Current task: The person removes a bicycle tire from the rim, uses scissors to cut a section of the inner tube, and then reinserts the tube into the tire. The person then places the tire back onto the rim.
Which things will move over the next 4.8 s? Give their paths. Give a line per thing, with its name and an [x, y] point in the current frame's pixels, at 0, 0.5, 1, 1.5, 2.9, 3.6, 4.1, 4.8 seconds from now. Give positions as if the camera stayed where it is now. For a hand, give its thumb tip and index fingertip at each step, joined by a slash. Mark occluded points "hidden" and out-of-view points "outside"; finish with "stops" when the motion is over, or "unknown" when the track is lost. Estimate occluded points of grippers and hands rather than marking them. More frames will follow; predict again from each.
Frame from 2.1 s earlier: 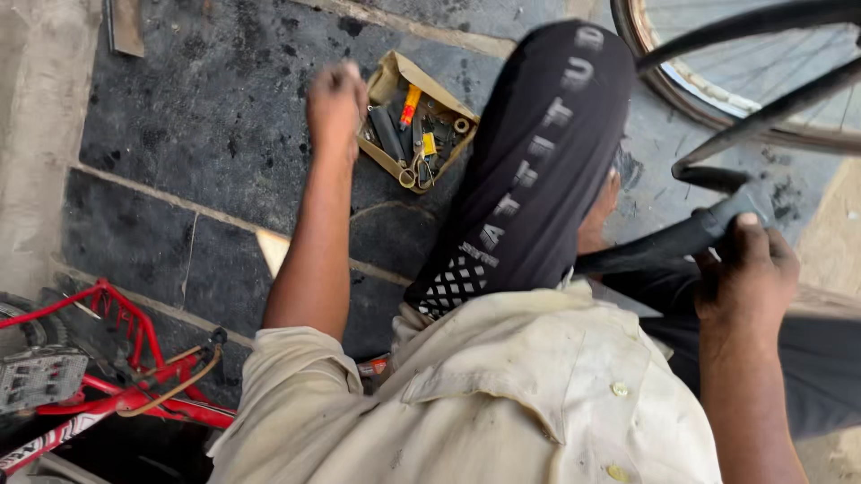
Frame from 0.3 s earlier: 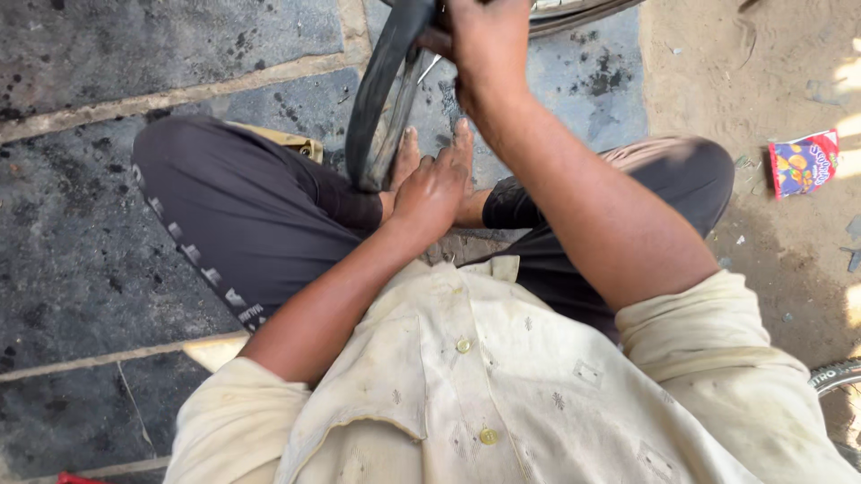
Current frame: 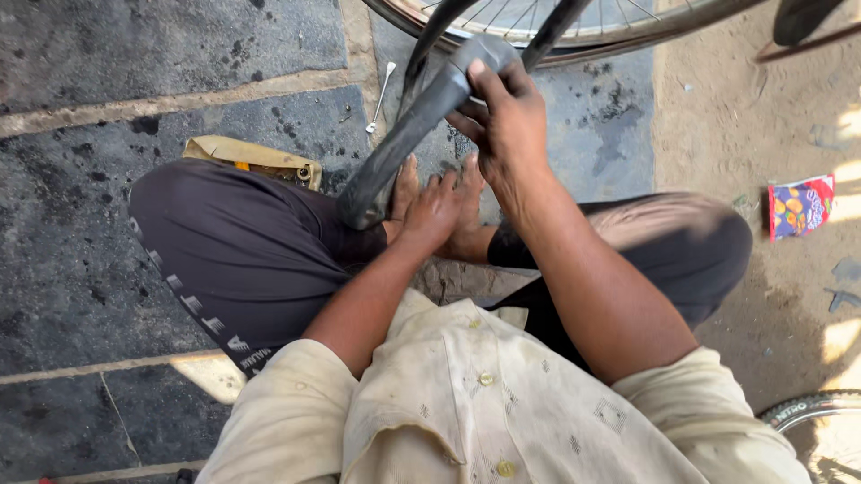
black rubber inner tube: [474, 60] [462, 131] [467, 135] [552, 100] [482, 204] [482, 210] [449, 183] [447, 190]
brass-handled scissors: [273, 225] [273, 225] [273, 225] [273, 225] [467, 231] [539, 215] [510, 220] [482, 190]
left hand: [450, 203]/[460, 179] [470, 232]/[468, 219] [482, 295]/[486, 254] [266, 238]/[258, 239] [477, 243]/[466, 223] [480, 228]/[493, 215] [440, 184]/[441, 176] [444, 198]/[445, 195]
right hand: [479, 68]/[477, 63] [462, 128]/[464, 127] [467, 135]/[469, 137] [565, 86]/[551, 87] [507, 238]/[523, 205] [534, 235]/[547, 232] [501, 242]/[511, 235] [474, 209]/[487, 194]

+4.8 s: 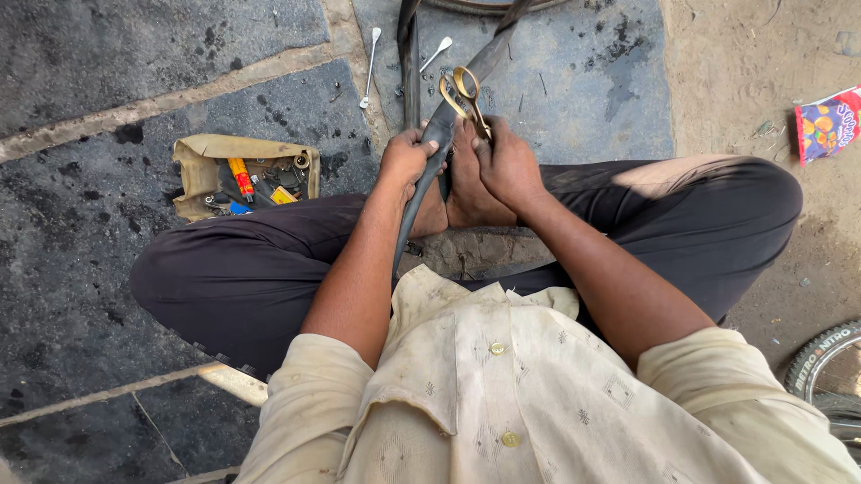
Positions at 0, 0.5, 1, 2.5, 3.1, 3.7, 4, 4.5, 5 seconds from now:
black rubber inner tube: [440, 132] [439, 132] [439, 136] [435, 148] [439, 148] [442, 149] [441, 155] stops
brass-handled scissors: [478, 118] [462, 147] [469, 137] [453, 149] [458, 143] [465, 145] [462, 161] stops
left hand: [439, 140]/[439, 138] [436, 143]/[429, 132] [438, 146]/[427, 129] [438, 154]/[429, 129] [439, 159]/[431, 131] [439, 162]/[433, 139] [435, 157]/[439, 165] stops
right hand: [472, 141]/[484, 123] [469, 165]/[483, 159] [467, 164]/[482, 160] [464, 171]/[476, 159] [464, 171]/[479, 164] [464, 167]/[479, 161] [464, 176]/[474, 146] [461, 183]/[474, 175] [466, 173]/[480, 162]

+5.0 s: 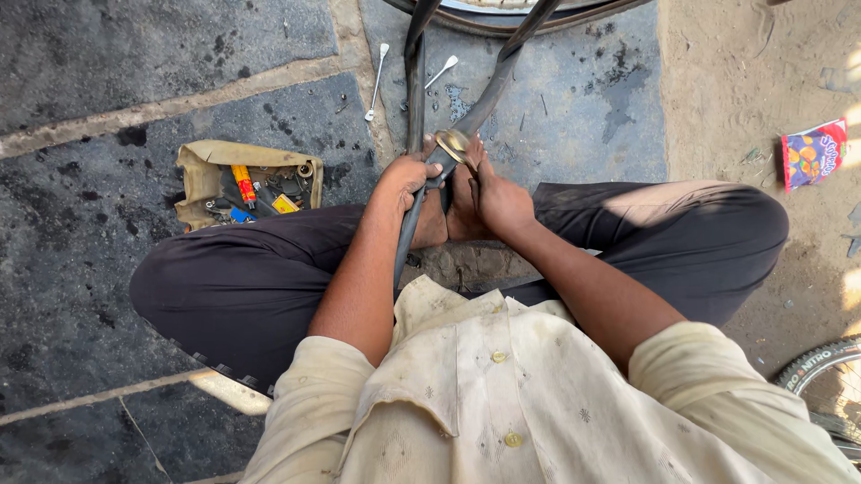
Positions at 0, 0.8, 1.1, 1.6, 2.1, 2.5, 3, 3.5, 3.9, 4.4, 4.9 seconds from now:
brass-handled scissors: [467, 161] [463, 157] [463, 159] [461, 142] [459, 154] [464, 147] [461, 142] [461, 146] [463, 161] [460, 157] [465, 139]

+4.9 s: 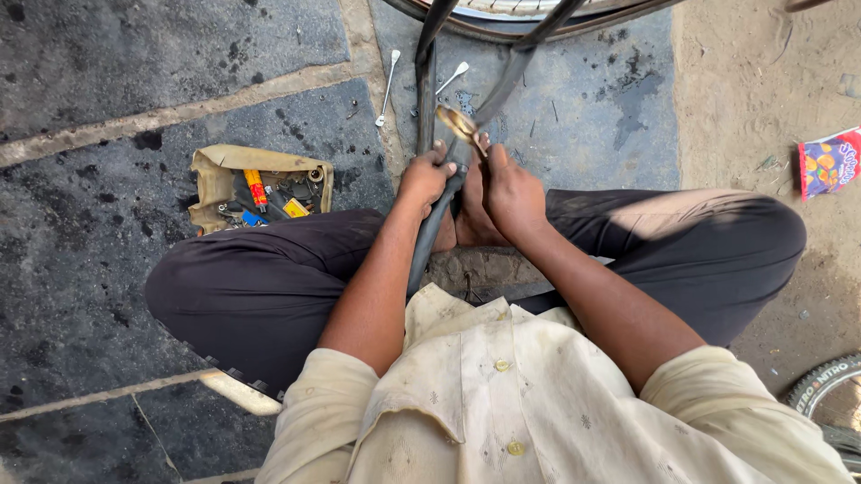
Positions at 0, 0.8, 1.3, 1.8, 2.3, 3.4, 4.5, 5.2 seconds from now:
brass-handled scissors: [474, 141] [465, 153] [471, 158] [476, 164] [475, 156] [477, 143] [468, 143] [472, 158]

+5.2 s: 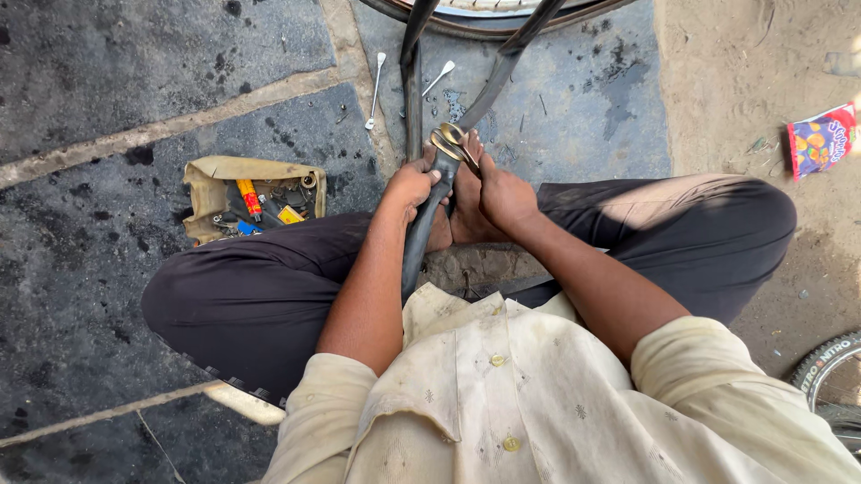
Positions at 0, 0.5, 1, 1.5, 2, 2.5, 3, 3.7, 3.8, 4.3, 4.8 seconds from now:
left hand: [442, 170]/[449, 170] [442, 166]/[441, 162] [443, 159]/[436, 152] [445, 158]/[437, 155] [440, 160]/[437, 152] [435, 181]/[437, 151] [433, 178]/[430, 145] [434, 171]/[435, 164] [436, 169]/[434, 162] [441, 161]/[434, 155] [442, 156]/[434, 152]

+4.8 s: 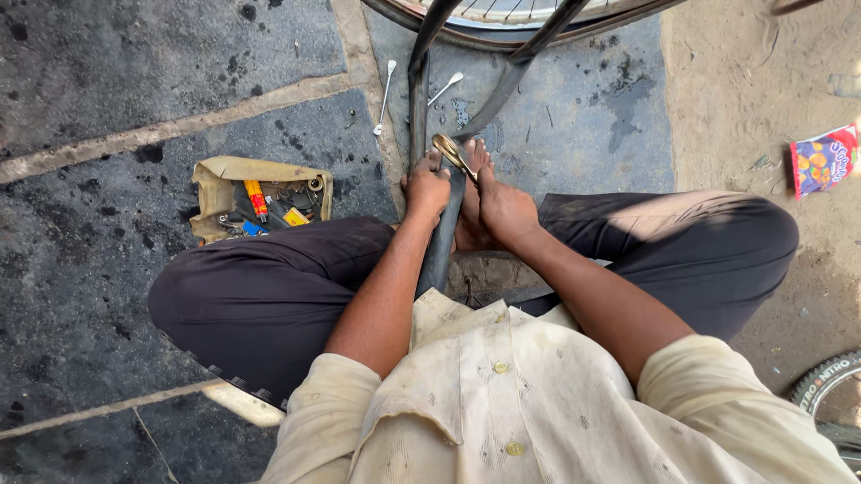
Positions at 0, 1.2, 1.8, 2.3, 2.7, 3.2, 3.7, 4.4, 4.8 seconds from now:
left hand: [451, 164]/[442, 159] [452, 179]/[445, 164] [450, 181]/[450, 172] [445, 182]/[445, 164] [444, 182]/[444, 164] [443, 179]/[444, 164] [438, 179]/[441, 167] [436, 176]/[438, 170] [440, 167]/[439, 157]

